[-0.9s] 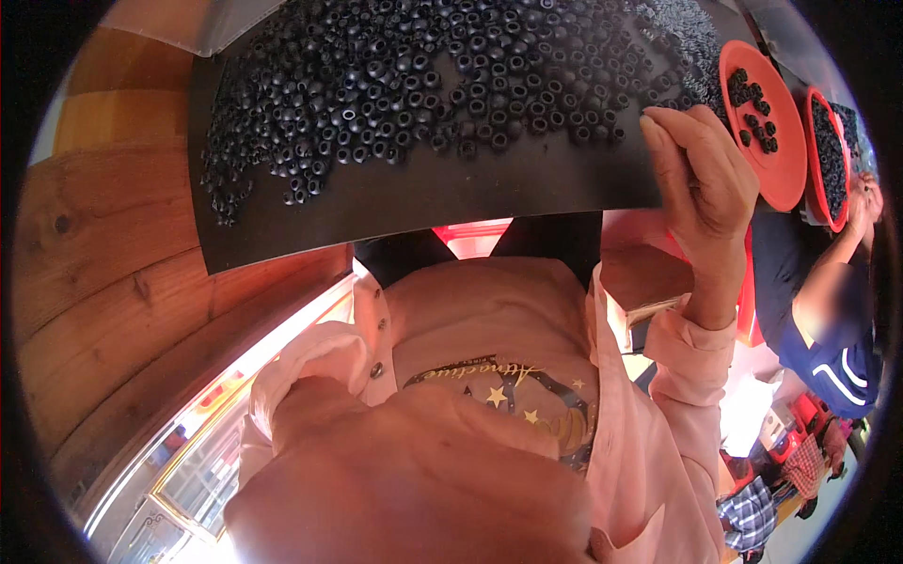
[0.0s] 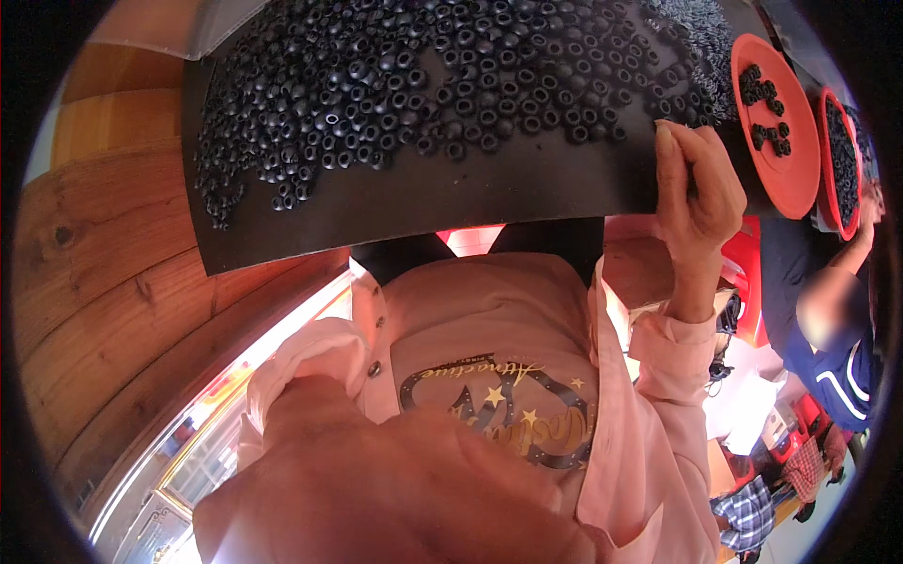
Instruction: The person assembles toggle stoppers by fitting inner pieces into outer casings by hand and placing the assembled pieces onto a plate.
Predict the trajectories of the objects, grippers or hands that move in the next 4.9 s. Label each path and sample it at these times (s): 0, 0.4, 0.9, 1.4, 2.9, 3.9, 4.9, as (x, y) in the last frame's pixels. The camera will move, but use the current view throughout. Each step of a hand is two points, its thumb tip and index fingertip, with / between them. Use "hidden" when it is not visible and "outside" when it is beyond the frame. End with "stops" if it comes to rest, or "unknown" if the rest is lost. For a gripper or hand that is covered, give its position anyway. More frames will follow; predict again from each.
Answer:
left hand: outside/(660, 538) (697, 514)/(682, 495) outside (482, 236)/(505, 204) (397, 207)/(363, 230) (337, 388)/(342, 395) (354, 350)/(357, 359)
right hand: (660, 134)/(664, 125) (662, 130)/(663, 123) (661, 132)/(663, 125) (658, 132)/(659, 122) (629, 126)/(635, 123) (637, 127)/(641, 124) (798, 439)/(828, 373)

